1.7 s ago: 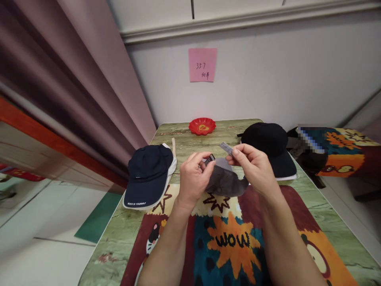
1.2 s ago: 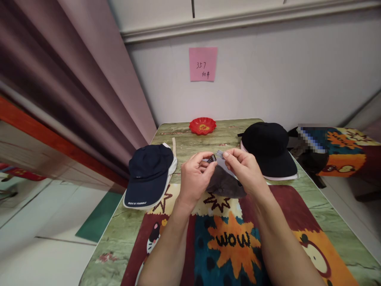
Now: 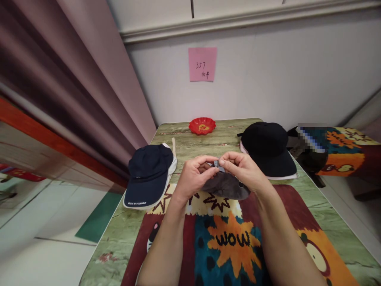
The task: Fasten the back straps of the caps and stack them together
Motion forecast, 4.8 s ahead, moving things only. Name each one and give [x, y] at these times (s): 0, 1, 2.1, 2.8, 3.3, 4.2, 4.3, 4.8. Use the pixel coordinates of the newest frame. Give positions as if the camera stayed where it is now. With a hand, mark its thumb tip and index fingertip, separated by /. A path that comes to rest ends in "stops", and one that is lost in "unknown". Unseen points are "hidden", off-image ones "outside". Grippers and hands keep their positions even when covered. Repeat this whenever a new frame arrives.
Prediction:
left hand: [220, 170]/[219, 162] [206, 158]/[203, 163] [222, 171]/[215, 167] [222, 167]/[217, 167] [226, 172]/[220, 172] [225, 172]/[220, 172] [224, 171]/[218, 172] [222, 170]/[218, 171]
right hand: [218, 162]/[222, 168] [214, 167]/[215, 161] [221, 157]/[225, 166] [224, 160]/[227, 166] [227, 168]/[233, 172] [224, 156]/[227, 162] [223, 159]/[228, 164] [225, 166]/[229, 169]

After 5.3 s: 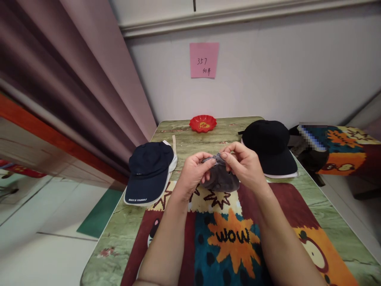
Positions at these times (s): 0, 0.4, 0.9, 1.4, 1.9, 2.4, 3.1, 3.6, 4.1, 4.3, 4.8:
left hand: [219, 160]/[215, 162] [216, 164]/[213, 166] [214, 163]/[212, 164] [222, 162]/[214, 161] [222, 162]/[216, 160] [222, 164]/[220, 158] [222, 165]/[221, 159] [221, 167]/[222, 161] [221, 163]/[211, 157] [220, 164]/[214, 158] [215, 157]/[208, 157]
right hand: [220, 154]/[224, 158] [217, 160]/[223, 164] [216, 159]/[223, 163] [219, 155]/[228, 159] [221, 153]/[230, 157] [223, 155]/[232, 157] [222, 160]/[228, 162] [221, 159]/[224, 161] [219, 162]/[217, 153] [221, 167]/[216, 157] [219, 161]/[217, 157]

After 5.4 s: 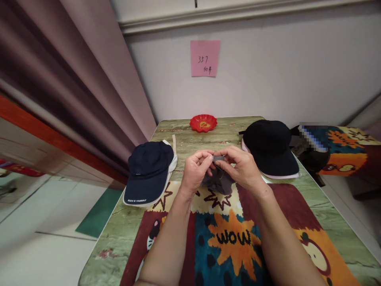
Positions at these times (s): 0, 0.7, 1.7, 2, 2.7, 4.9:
left hand: [215, 157]/[214, 162] [204, 159]/[203, 163] [215, 160]/[207, 165] [211, 159]/[204, 165] [204, 157]/[200, 153] unknown
right hand: [218, 161]/[215, 157] [217, 163]/[215, 158] [217, 166]/[220, 169] [220, 158]/[222, 167] [226, 162]/[227, 169] [218, 158]/[216, 168]

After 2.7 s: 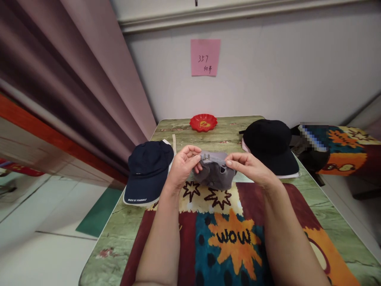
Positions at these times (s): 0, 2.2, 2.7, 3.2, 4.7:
gray baseball cap with white lettering: [214, 172] hidden [177, 160] [210, 152] [270, 140]
right hand: [226, 162]/[227, 168] [219, 158]/[216, 168] [211, 163]/[214, 164] [237, 145]/[233, 142] [289, 156]/[288, 156]

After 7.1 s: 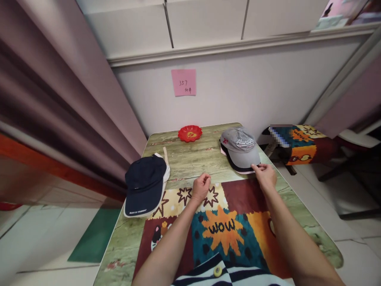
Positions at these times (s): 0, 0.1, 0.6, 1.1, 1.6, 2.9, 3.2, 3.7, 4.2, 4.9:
navy baseball cap with white trim: [145, 183] [145, 183] [145, 183] [146, 189] [147, 185] [206, 191] [203, 174] [204, 188] [203, 191] [206, 192]
left hand: [209, 179]/[211, 180] [210, 179]/[211, 180] [210, 180]/[212, 182] [153, 168]/[148, 163] [134, 167]/[132, 168] [181, 176]/[185, 177] [185, 173]/[185, 166] [193, 184]/[192, 182] [198, 179]/[196, 173] [203, 181]/[199, 175]
right hand: [252, 165]/[259, 167] [251, 161]/[262, 160] [233, 166]/[254, 152] [238, 173]/[250, 161] [234, 183]/[235, 180] [225, 165]/[213, 169] [223, 171]/[223, 161] [221, 179]/[223, 180] [210, 176]/[213, 175] [201, 176]/[205, 180]

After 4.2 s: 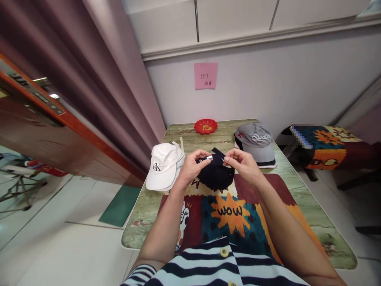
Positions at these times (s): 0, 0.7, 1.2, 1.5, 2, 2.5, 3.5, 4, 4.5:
left hand: [213, 160]/[210, 157] [216, 164]/[213, 158] [214, 162]/[215, 158] [208, 162]/[207, 157] [212, 164]/[210, 159] [212, 165]/[211, 160] [216, 170]/[215, 163] [212, 168]/[211, 162] [213, 169]/[210, 164]
right hand: [224, 158]/[226, 158] [215, 159]/[218, 163] [222, 153]/[221, 160] [223, 158]/[225, 167] [220, 160]/[223, 169] [219, 161]/[223, 170] [217, 164]/[219, 170] [220, 165]/[222, 170] [218, 165]/[219, 170]

